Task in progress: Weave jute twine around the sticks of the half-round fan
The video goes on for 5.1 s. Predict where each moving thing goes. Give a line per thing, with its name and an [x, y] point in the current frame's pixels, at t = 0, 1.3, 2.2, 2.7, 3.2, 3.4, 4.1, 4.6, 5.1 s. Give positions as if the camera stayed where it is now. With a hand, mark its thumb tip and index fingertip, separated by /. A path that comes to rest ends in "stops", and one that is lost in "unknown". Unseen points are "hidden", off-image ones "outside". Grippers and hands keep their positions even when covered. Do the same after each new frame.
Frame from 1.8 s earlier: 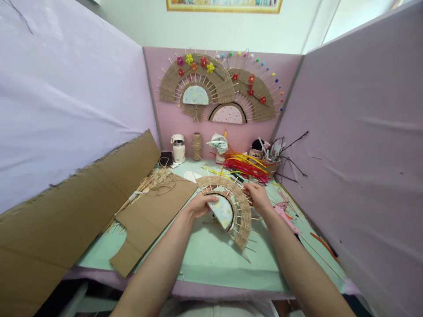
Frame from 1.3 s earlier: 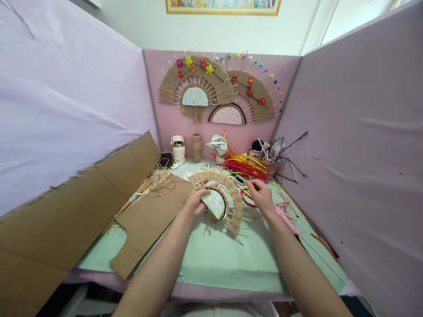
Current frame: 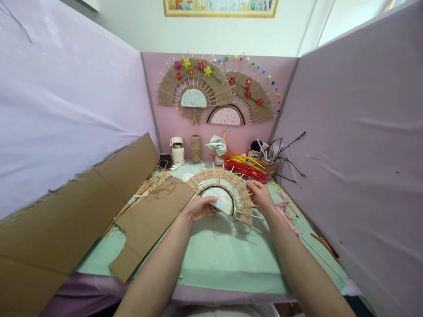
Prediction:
half-round woven jute fan with bare stick tips: [221, 193] [213, 183] [211, 180] [207, 178] [205, 177] [201, 176] [208, 179] [211, 182] [212, 185]
left hand: [218, 198]/[220, 194] [210, 188]/[212, 186] [214, 189]/[215, 187] [210, 186]/[212, 183] [208, 185]/[210, 182] [205, 183]/[206, 179] [209, 187]/[211, 185] stops

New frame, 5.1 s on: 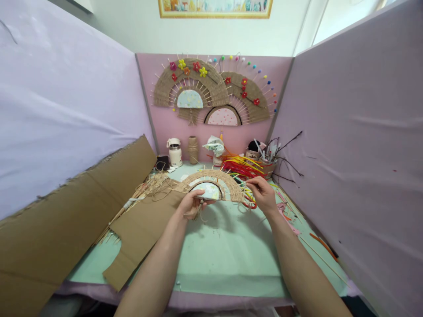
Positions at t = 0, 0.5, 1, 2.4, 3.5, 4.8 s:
half-round woven jute fan with bare stick tips: [210, 187] [211, 188] [213, 190] [209, 187] [216, 198] [219, 202]
left hand: [205, 192]/[209, 188] [204, 192]/[208, 189] [205, 194]/[208, 190] [196, 193]/[199, 190] [203, 202]/[205, 201] [208, 204]/[211, 203]

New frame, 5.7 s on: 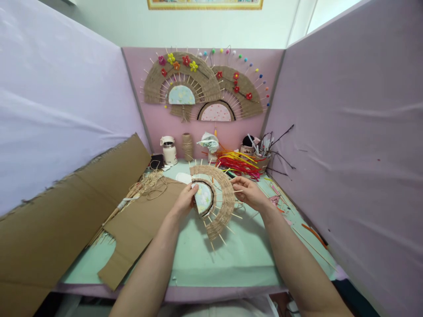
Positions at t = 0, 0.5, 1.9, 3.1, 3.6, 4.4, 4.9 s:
half-round woven jute fan with bare stick tips: [211, 197] [210, 203] [209, 208] [210, 206] [212, 214] [217, 223] [220, 225]
left hand: [201, 184]/[200, 184] [202, 187]/[201, 187] [204, 188]/[205, 187] [203, 187]/[205, 184] [208, 193]/[211, 191] [215, 200]/[218, 199] [217, 202]/[219, 199]
right hand: [233, 186]/[232, 182] [239, 178]/[242, 175] [240, 178]/[238, 180] [230, 184]/[228, 188] [234, 183]/[231, 186] [241, 177]/[237, 178] [229, 190]/[228, 190]

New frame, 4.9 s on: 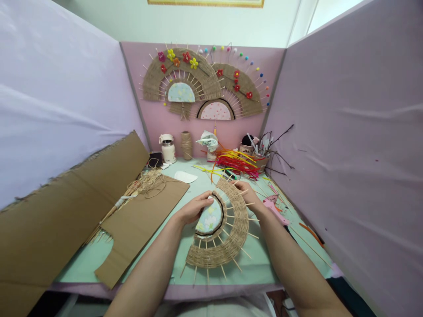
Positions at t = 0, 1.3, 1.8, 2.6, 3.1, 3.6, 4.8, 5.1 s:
half-round woven jute fan with bare stick tips: [219, 224] [213, 252] [213, 253] [213, 242] [211, 246] [210, 249] [213, 240] [214, 237]
left hand: [216, 201]/[218, 198] [223, 206]/[225, 212] [224, 209]/[225, 216] [216, 195]/[217, 192] [214, 191]/[216, 198] [215, 195]/[219, 199] [213, 194]/[217, 190] [213, 192]/[215, 187]
right hand: [227, 189]/[227, 189] [230, 185]/[225, 184] [221, 195]/[217, 196] [223, 196]/[217, 198] [221, 197]/[218, 201] [223, 188]/[223, 191] [226, 186]/[223, 197] [228, 182]/[226, 189]

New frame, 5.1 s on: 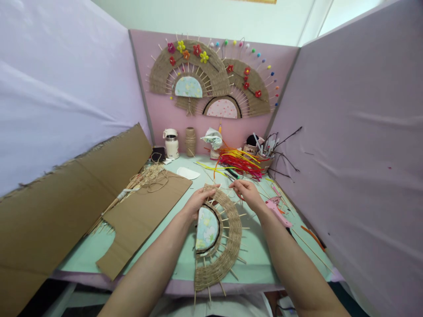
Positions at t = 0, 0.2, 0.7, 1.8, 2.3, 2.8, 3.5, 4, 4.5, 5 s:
half-round woven jute fan with bare stick tips: [217, 234] [217, 233] [216, 227] [213, 213] [213, 211] [213, 209] [218, 208] [215, 223] stops
left hand: [217, 190]/[220, 185] [216, 189]/[218, 184] [209, 183]/[212, 177] [197, 178]/[198, 172] [195, 177]/[195, 172] [194, 177]/[194, 171] [200, 180]/[207, 182] [179, 144]/[175, 138] [194, 131]/[192, 127] unknown

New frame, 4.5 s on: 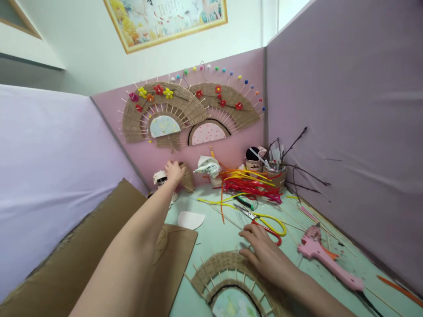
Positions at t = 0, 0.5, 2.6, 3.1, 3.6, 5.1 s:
spool of jute twine: [186, 177] hidden [237, 224] [194, 211] [163, 205] [161, 198]
right hand: [244, 249]/[238, 238] [242, 245]/[236, 235] [239, 260]/[236, 224] [260, 235]/[258, 232] [276, 206]/[277, 206] [288, 202]/[290, 200]

